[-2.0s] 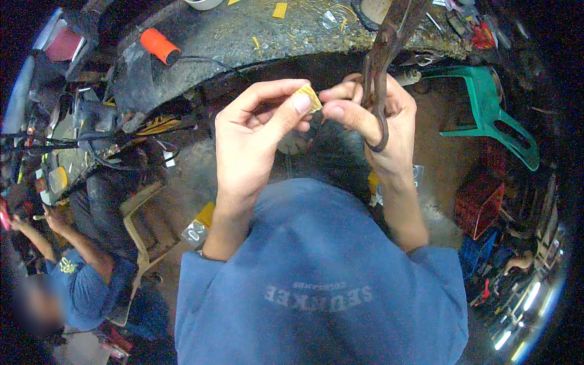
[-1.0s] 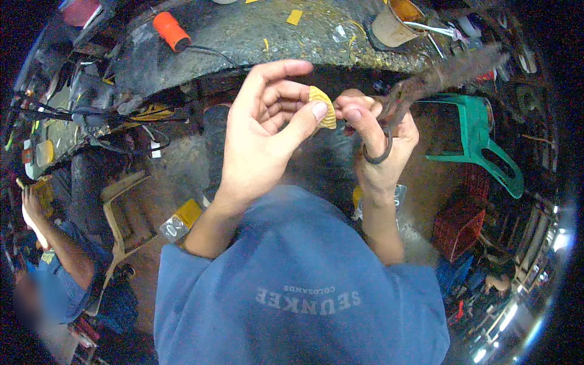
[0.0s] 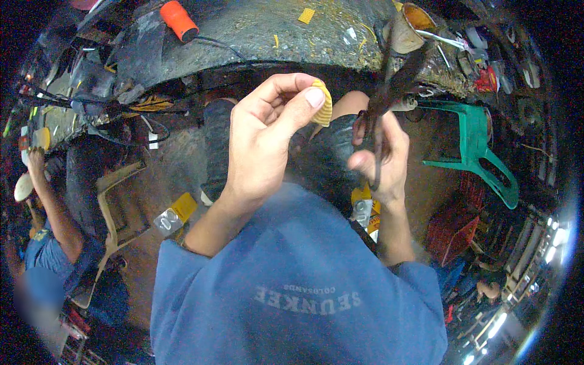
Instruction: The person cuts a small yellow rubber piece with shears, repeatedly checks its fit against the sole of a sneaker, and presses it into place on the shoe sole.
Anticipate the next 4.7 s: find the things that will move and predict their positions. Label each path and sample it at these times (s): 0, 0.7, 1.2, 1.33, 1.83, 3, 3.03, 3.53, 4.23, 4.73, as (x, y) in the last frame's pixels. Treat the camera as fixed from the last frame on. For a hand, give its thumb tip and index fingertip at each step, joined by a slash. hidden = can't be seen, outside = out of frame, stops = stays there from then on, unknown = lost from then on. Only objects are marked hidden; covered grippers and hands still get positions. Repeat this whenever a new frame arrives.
small yellow ribbed rubber piece: (322, 104) (325, 107) (323, 113) (322, 114) (322, 130) (323, 135) (323, 135) (320, 133) (309, 98) (306, 98)
large rusty metal shears: (385, 96) (346, 119) (343, 123) (343, 124) (344, 122) (346, 123) (347, 123) (342, 120) (335, 115) (333, 116)
left hand: (316, 96)/(318, 86) (317, 116)/(319, 99) (309, 125)/(317, 104) (310, 127)/(317, 107) (308, 128)/(316, 107) (311, 127)/(318, 109) (310, 127)/(318, 110) (312, 123)/(312, 111) (295, 103)/(299, 91) (296, 114)/(295, 92)
right hand: (337, 163)/(366, 133) (328, 186)/(375, 134) (335, 188)/(370, 143) (337, 190)/(372, 145) (340, 191)/(378, 148) (343, 201)/(373, 155) (344, 201)/(373, 155) (342, 193)/(383, 161) (323, 184)/(361, 130) (324, 181)/(366, 136)

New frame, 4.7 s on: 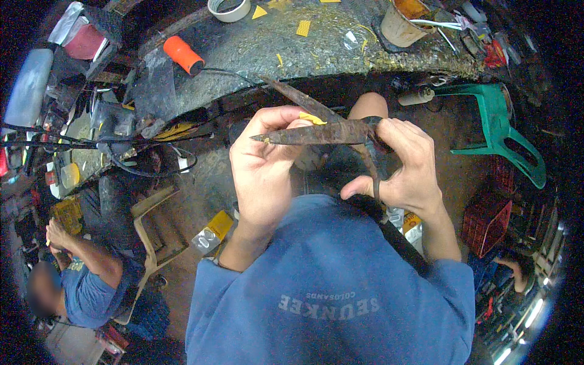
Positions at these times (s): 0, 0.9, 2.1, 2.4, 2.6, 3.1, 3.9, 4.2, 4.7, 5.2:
small yellow ribbed rubber piece: (312, 119) (313, 116) (318, 128) (299, 118) (293, 118) (285, 113) (280, 115) (285, 131) (354, 74) (380, 88)
large rusty metal shears: (341, 131) (341, 131) (367, 121) (356, 97) (367, 91) (505, 82) (451, 40) (451, 40) hidden hidden
left hand: (305, 135)/(301, 115) (302, 130)/(298, 110) (307, 125)/(306, 111) (288, 112)/(280, 85) (281, 113)/(280, 90) (270, 108)/(274, 95) (276, 117)/(276, 104) (278, 134)/(273, 110) (343, 77)/(333, 52) (368, 92)/(357, 64)
right hand: (343, 194)/(379, 144) (343, 196)/(381, 153) (355, 171)/(394, 155) (354, 130)/(362, 140) (372, 118)/(378, 131) (495, 103)/(498, 115) unknown

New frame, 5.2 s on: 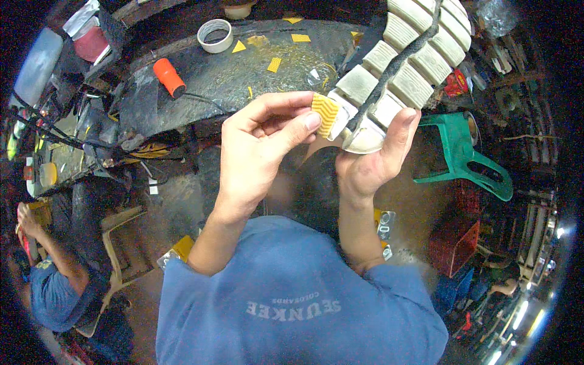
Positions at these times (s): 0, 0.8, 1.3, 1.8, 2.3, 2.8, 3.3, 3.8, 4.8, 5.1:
small yellow ribbed rubber piece: (325, 115) (326, 123) (325, 126) (333, 134) (324, 133) (323, 132) (322, 126) (316, 130) (316, 142) (317, 143)
dark sneaker with white segmented sole: (406, 66) (395, 77) (392, 79) (373, 87) (359, 87) (359, 87) (360, 96) (362, 107) (359, 114) (362, 114)
left hand: (314, 118)/(309, 97) (314, 131)/(310, 105) (312, 136)/(305, 113) (323, 162)/(315, 127) (315, 158)/(304, 120) (314, 155)/(305, 125) (307, 143)/(307, 110) (307, 146)/(309, 121) (298, 160)/(319, 159) (302, 168)/(320, 166)
right hand: (412, 114)/(407, 85) (410, 122)/(404, 90) (332, 129)/(394, 92) (343, 138)/(363, 102) (348, 133)/(338, 105) (331, 137)/(351, 104) (326, 120)/(353, 93) (330, 131)/(342, 107) (345, 132)/(348, 100) (345, 135)/(354, 103)

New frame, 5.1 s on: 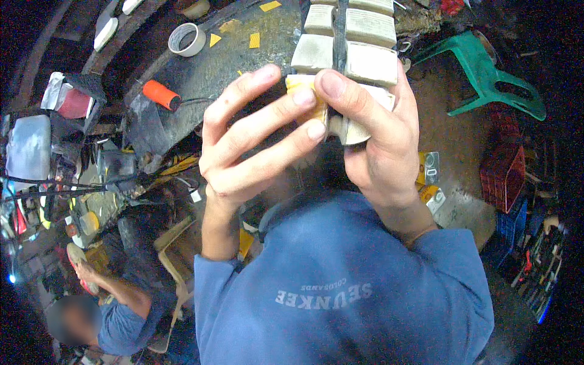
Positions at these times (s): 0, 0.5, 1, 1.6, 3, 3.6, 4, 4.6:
small yellow ribbed rubber piece: (308, 102) (308, 97) (319, 115) (315, 121) (300, 98) (295, 109) (317, 114) (305, 123)
dark sneaker with white segmented sole: (347, 50) (353, 40) (365, 32) (384, 33) (339, 32) (346, 22) (393, 21) (367, 27)
left hand: (307, 135)/(320, 127) (312, 150)/(317, 134) (316, 152)/(317, 141) (316, 161)/(315, 146) (299, 118)/(298, 86) (312, 137)/(240, 74) (316, 158)/(319, 134) (312, 144)/(279, 130)
right hand: (333, 81)/(335, 41) (332, 84)/(351, 40) (344, 93)/(364, 34) (357, 104)/(398, 52) (346, 44)/(357, 27) (363, 62)/(366, 24) (376, 116)/(405, 49) (369, 110)/(388, 44)

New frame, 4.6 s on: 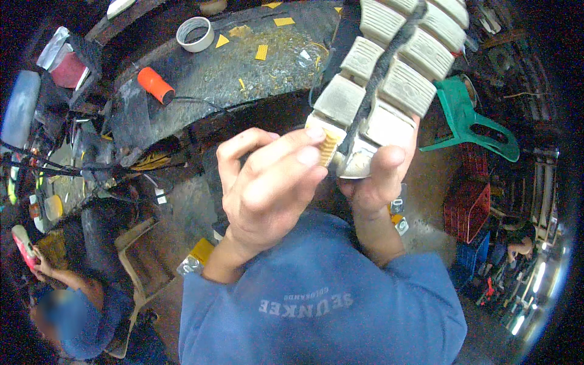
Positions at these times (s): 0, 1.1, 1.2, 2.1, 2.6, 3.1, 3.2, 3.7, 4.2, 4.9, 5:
small yellow ribbed rubber piece: (327, 148) (315, 150) (316, 152) (320, 160) (316, 153) (314, 150) (314, 149) (317, 142) (319, 139) (321, 134) (322, 135)
dark sneaker with white segmented sole: (388, 73) (363, 76) (364, 76) (371, 78) (377, 75) (383, 76) (384, 76) (389, 76) (397, 76) (391, 74) (390, 74)
left hand: (321, 167)/(313, 152) (308, 154)/(300, 119) (304, 153)/(305, 122) (301, 158)/(305, 142) (302, 152)/(293, 128) (295, 136)/(293, 126) (295, 135)/(293, 127) (304, 132)/(296, 129) (305, 142)/(299, 127) (312, 138)/(304, 132) (312, 137)/(306, 132)
right hand: (382, 146)/(395, 88) (329, 144)/(360, 84) (329, 148)/(362, 86) (320, 159)/(365, 88) (323, 153)/(383, 92) (322, 152)/(385, 88) (323, 151)/(388, 88) (323, 151)/(393, 86) (332, 143)/(398, 94) stops

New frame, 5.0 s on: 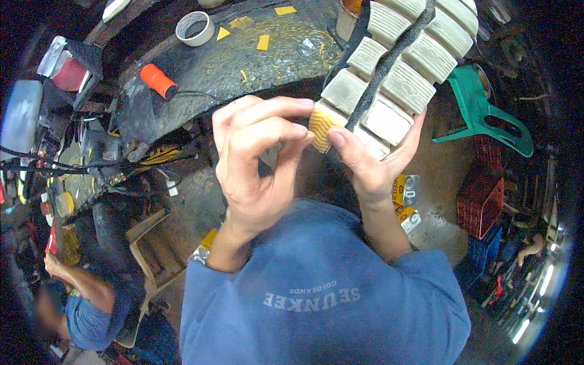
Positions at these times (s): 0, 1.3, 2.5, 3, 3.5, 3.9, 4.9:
small yellow ribbed rubber piece: (322, 129) (331, 146) (346, 130) (347, 122) (360, 138) (364, 123) (368, 130)
dark sneaker with white segmented sole: (397, 62) (382, 73) (409, 80) (418, 74) (423, 78) (428, 75) (450, 83)
left hand: (311, 131)/(302, 127) (315, 152)/(320, 152) (327, 152)/(334, 140) (336, 150)/(355, 135) (343, 153)/(348, 142) (341, 151)/(350, 146) (341, 175)/(331, 172)
right hand: (332, 132)/(404, 80) (345, 141)/(384, 79) (358, 127)/(403, 84) (366, 132)/(412, 85) (379, 126)/(418, 91) (365, 138)/(414, 93) (385, 129)/(437, 105)

